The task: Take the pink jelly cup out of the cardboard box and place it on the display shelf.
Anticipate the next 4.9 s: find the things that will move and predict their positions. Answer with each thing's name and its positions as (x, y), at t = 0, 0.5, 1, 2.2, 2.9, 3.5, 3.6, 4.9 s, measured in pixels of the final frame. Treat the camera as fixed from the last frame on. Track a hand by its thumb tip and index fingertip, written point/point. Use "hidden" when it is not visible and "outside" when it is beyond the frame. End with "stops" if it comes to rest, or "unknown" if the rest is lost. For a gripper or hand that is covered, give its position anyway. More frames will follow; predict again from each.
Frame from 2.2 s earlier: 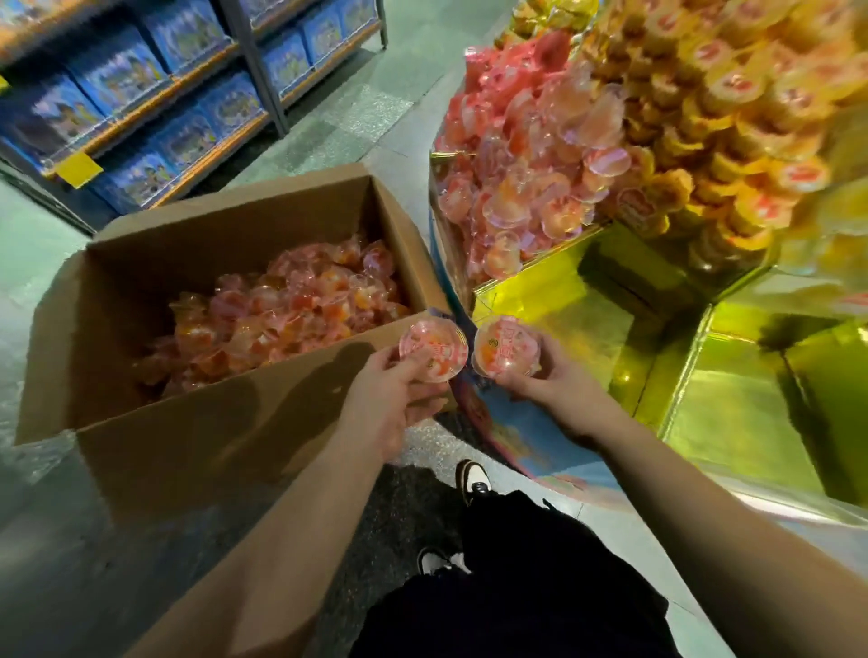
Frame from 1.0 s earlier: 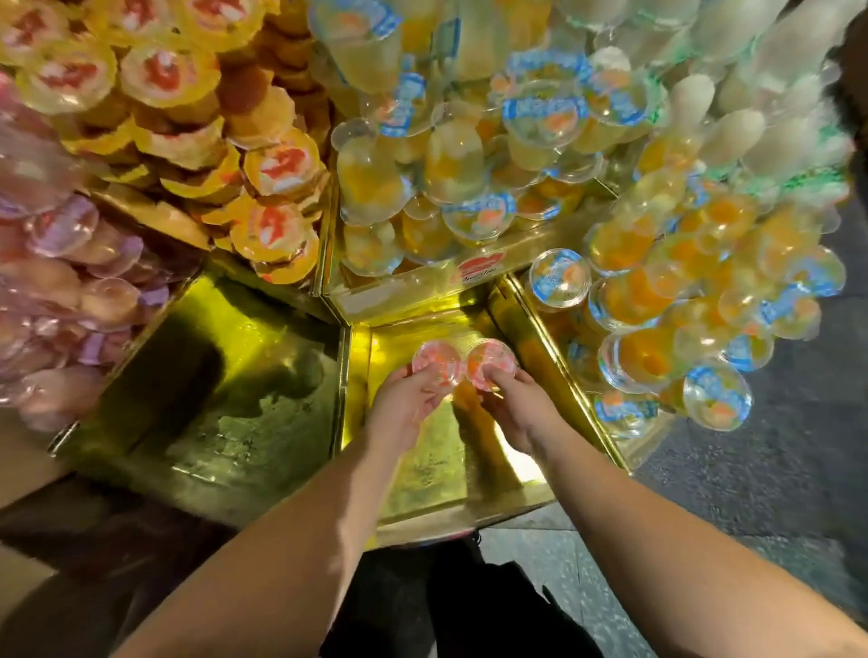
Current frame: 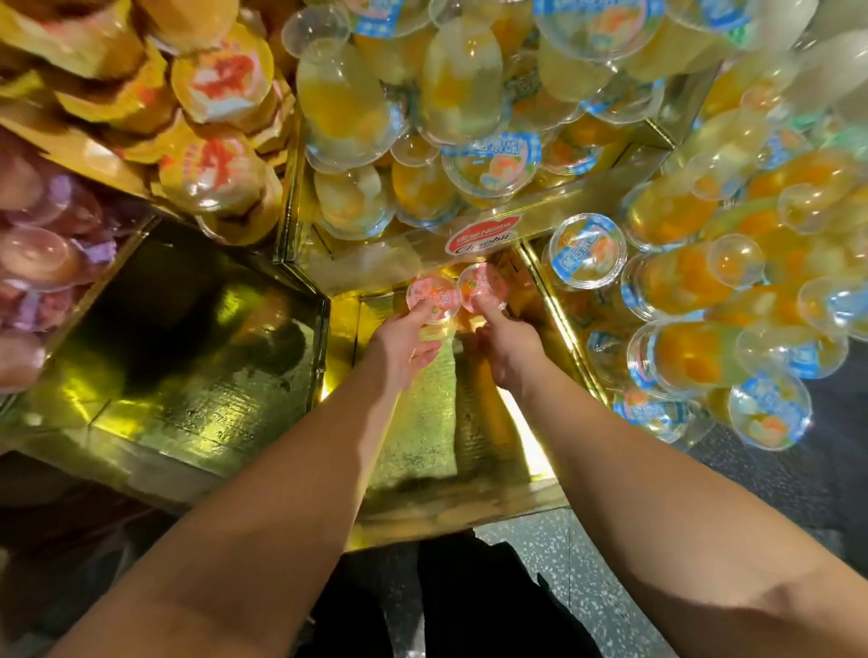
pink jelly cup: hidden hidden hidden outside outside outside (14, 508) (384, 323)
pink jelly cup: hidden hidden hidden outside outside (71, 462) (202, 460) (492, 337)
left hand: (432, 294)/(420, 308) (230, 425)/(242, 416) outside outside outside outside (8, 538)/outside (384, 343)/(385, 342)
right hand: (473, 292)/(474, 325) (352, 398)/(357, 398) outside outside outside (41, 496)/(84, 487) (184, 490)/(214, 474) (492, 345)/(486, 350)

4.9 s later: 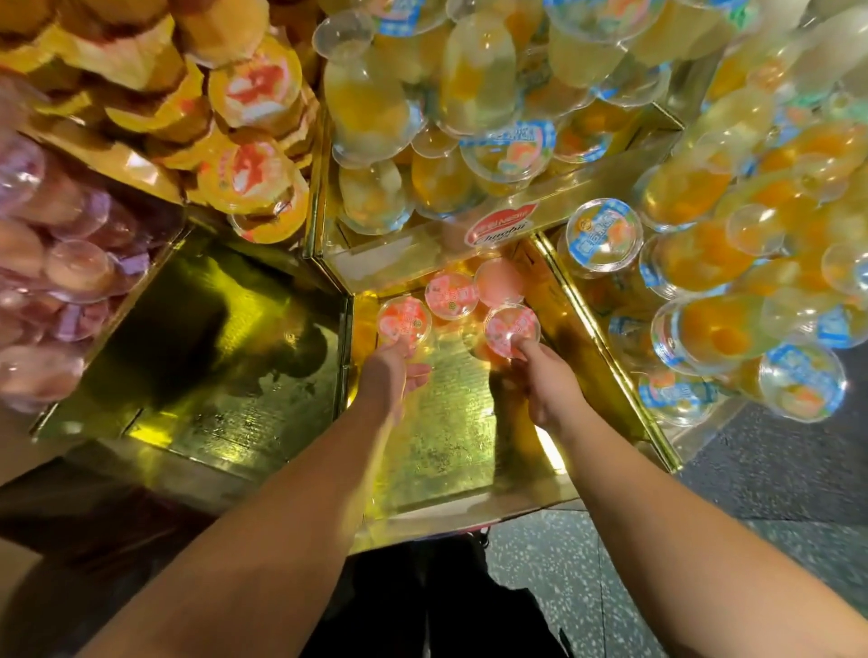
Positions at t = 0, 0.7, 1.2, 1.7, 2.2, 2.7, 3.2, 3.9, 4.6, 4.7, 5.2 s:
pink jelly cup: hidden hidden hidden hidden hidden outside outside outside outside outside (267, 440)
pink jelly cup with purple lid: outside outside outside outside outside outside outside outside outside outside (420, 427)
left hand: (405, 341)/(405, 340) (404, 331)/(410, 342) (400, 382)/(407, 390) outside outside outside outside outside outside outside (258, 452)/(287, 427)
right hand: (512, 337)/(506, 344) (526, 331)/(519, 343) (535, 383)/(537, 389) outside/(18, 400) outside outside outside outside outside outside (390, 483)/(423, 364)

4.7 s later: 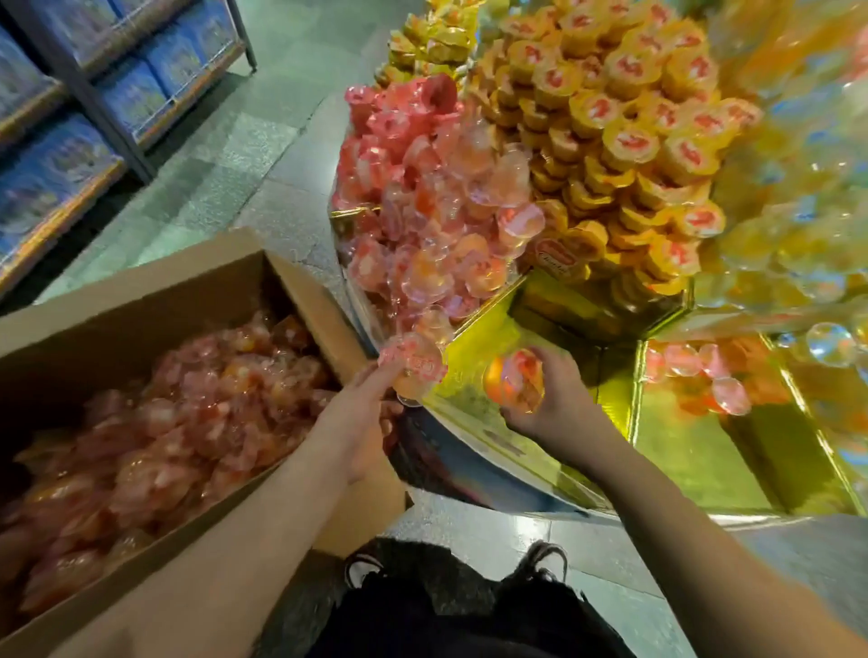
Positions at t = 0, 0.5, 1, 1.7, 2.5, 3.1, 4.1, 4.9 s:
pink jelly cup: (411, 364) (696, 401) (679, 409) (654, 399) (671, 396) stops
pink jelly cup with purple lid: (515, 380) (758, 423) (721, 410) (687, 397) (708, 396) hidden hidden hidden
pink jelly cup: hidden hidden hidden hidden hidden hidden (212, 465) (187, 464)
left hand: (401, 356)/(399, 357) (699, 405)/(685, 400) (679, 412)/(665, 408) (652, 400)/(644, 396) (685, 403)/(673, 412) (390, 388)/(391, 382) (222, 482)/(212, 471) (208, 464)/(174, 450)
right hand: (495, 412)/(521, 350) (758, 448)/(774, 385) (731, 429)/(732, 384) (697, 410)/(698, 375) (730, 407)/(729, 379) (506, 355)/(500, 345) (287, 392)/(284, 361) (265, 403)/(281, 363)

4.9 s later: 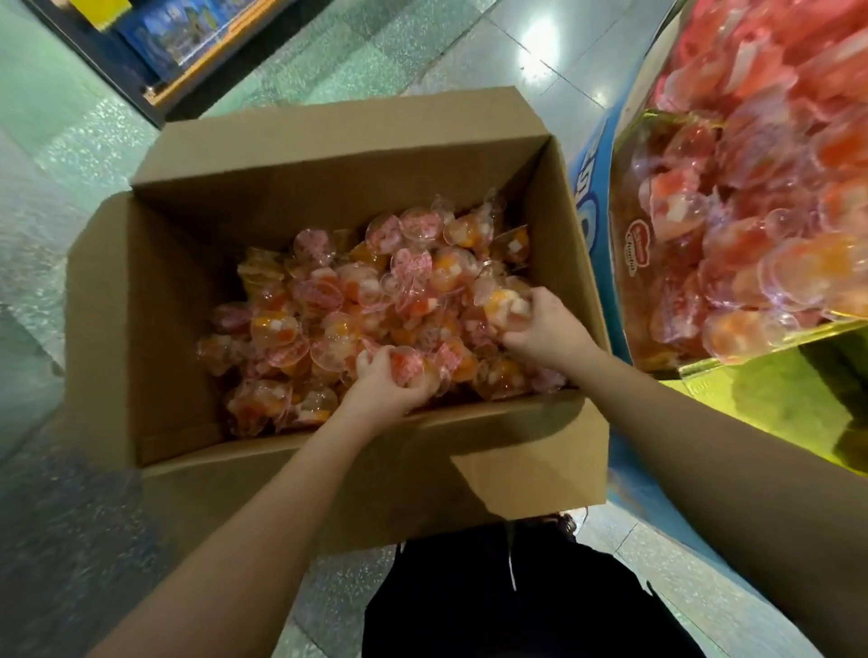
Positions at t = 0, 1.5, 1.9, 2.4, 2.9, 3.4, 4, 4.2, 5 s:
pink jelly cup: (408, 368) outside outside outside outside outside outside hidden hidden
pink jelly cup: (506, 308) outside outside outside outside outside outside hidden hidden
left hand: (436, 382)/(392, 343) outside outside outside outside outside outside outside (429, 372)/(424, 364)
right hand: (501, 335)/(522, 292) outside outside outside outside outside outside outside (581, 375)/(571, 351)

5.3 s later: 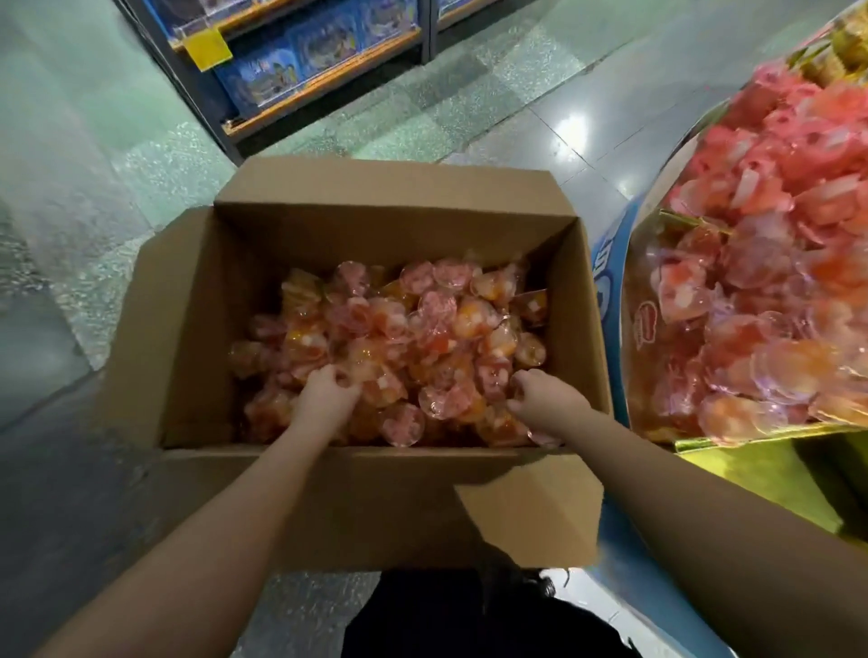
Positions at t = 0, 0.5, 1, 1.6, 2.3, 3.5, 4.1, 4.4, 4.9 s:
pink jelly cup: hidden (377, 384) (386, 383) (554, 370) outside outside outside outside outside
pink jelly cup: hidden (462, 397) (466, 397) (646, 413) outside outside outside outside outside
left hand: (361, 382)/(347, 374) (407, 398)/(386, 357) (401, 386)/(381, 360) (570, 414)/(551, 319) outside outside outside outside outside
right hand: (505, 398)/(508, 389) (448, 416)/(463, 368) (451, 404)/(465, 365) (610, 435)/(654, 372) outside outside outside outside outside

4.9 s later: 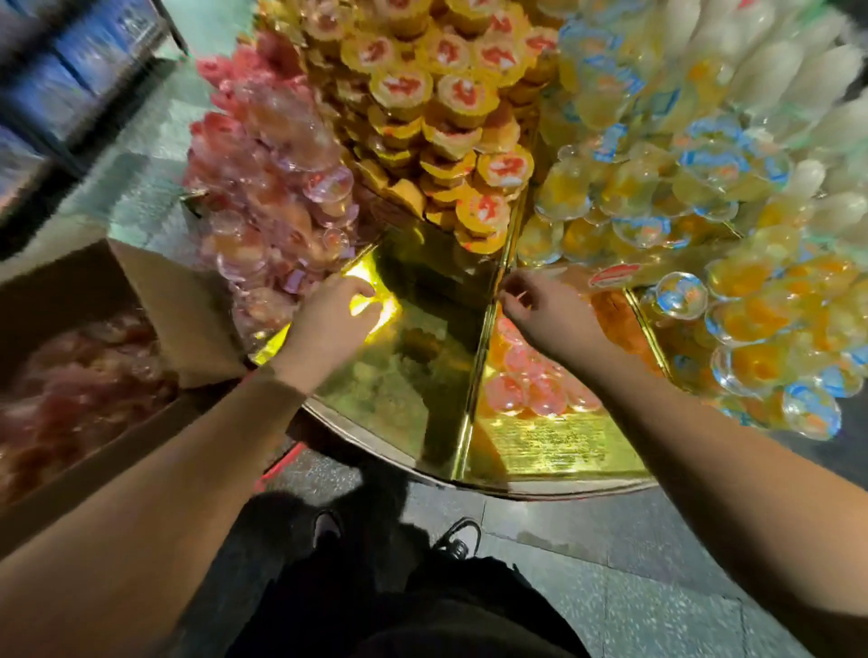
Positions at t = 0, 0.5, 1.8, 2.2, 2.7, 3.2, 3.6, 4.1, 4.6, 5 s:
pink jelly cup: hidden hidden outside outside (18, 366) (415, 383) (561, 415) (594, 422) (595, 427) (587, 431)
pink jelly cup with purple lid: hidden hidden (61, 403) outside (87, 360) (494, 399) (635, 436) (642, 423) (637, 425) (632, 427)
left hand: (377, 308)/(372, 299) (0, 397)/(8, 385) (2, 461)/outside outside (42, 391)/outside (433, 414)/(408, 341) (574, 439)/(557, 375) (600, 440)/(587, 402) (589, 452)/(586, 418) (566, 458)/(570, 423)
right hand: (499, 293)/(501, 287) (73, 360)/(95, 351) (60, 415)/(49, 383) outside (81, 397)/(79, 342) (465, 422)/(508, 375) (607, 449)/(652, 421) (625, 439)/(650, 424) (628, 431)/(645, 428) (626, 436)/(634, 435)

